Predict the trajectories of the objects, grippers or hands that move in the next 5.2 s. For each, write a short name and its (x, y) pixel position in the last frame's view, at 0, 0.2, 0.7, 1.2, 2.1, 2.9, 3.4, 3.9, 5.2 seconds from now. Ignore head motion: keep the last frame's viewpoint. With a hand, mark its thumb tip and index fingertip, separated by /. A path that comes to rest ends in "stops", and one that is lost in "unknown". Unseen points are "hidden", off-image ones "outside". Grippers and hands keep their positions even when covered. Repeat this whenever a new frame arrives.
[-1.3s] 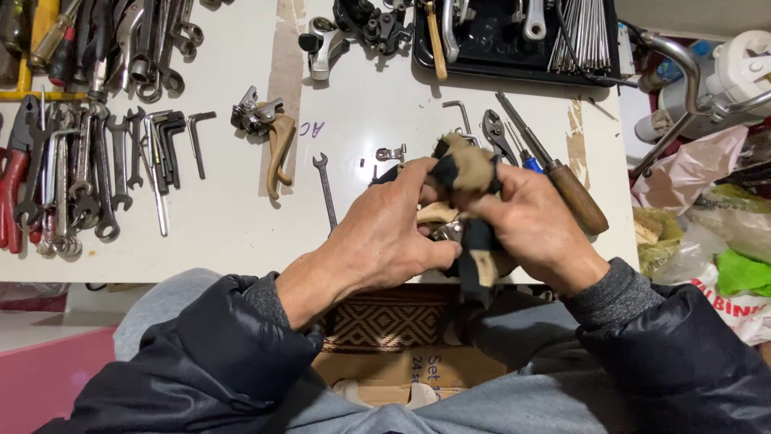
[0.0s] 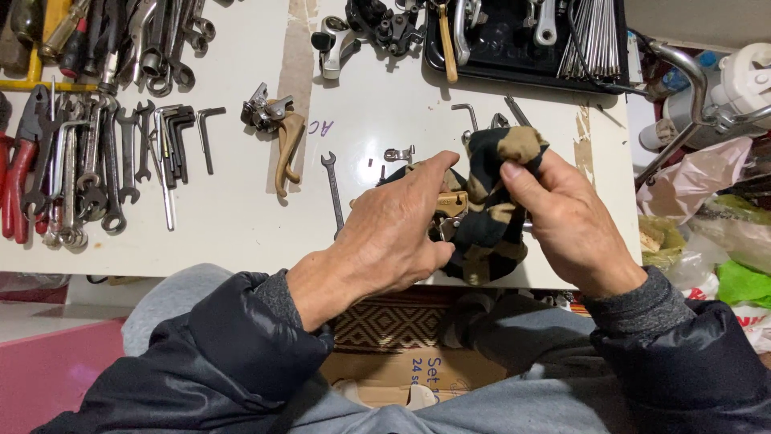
black and tan camouflage cloth: (489, 205) (484, 208) (466, 212) (471, 215) (482, 204) (494, 211) (481, 223) (479, 220) (496, 221)
tan and metal bicycle brake lever: (447, 212) (449, 206) (446, 200) (443, 194) (438, 205) (453, 239) (446, 235) (448, 249) (444, 204)
left hand: (445, 252)/(453, 158) (440, 248)/(455, 150) (430, 234)/(440, 135) (420, 226)/(435, 138) (453, 243)/(438, 158) (466, 283)/(464, 212) (466, 284)/(468, 212) (459, 291)/(460, 226) (453, 236)/(452, 186)
right hand: (506, 168)/(486, 153) (498, 179)/(479, 181) (474, 197)/(456, 179) (472, 174)/(471, 162) (492, 211)/(488, 203) (483, 192)/(492, 189) (489, 247)/(486, 237) (478, 236)/(457, 225) (516, 175)/(517, 203)

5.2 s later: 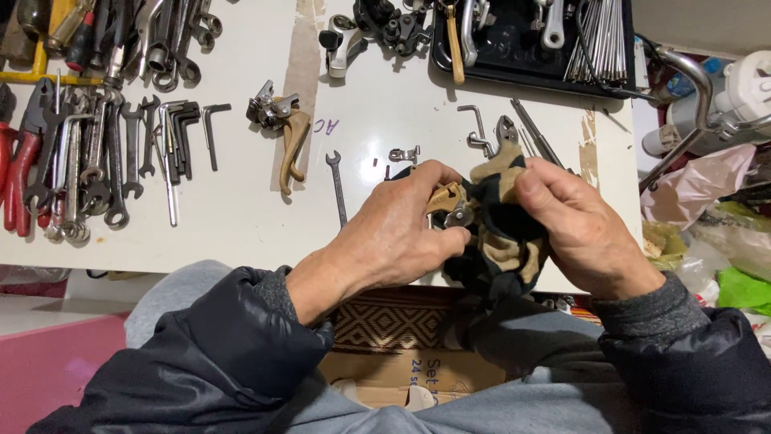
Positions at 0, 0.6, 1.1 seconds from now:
tan and metal bicycle brake lever: (449, 205) (432, 193) hidden
left hand: (458, 237)/(457, 188) (440, 207)/(422, 185) (473, 226)/(449, 224)
right hand: (522, 178)/(523, 205) (537, 162)/(535, 144) (524, 170)/(529, 176)

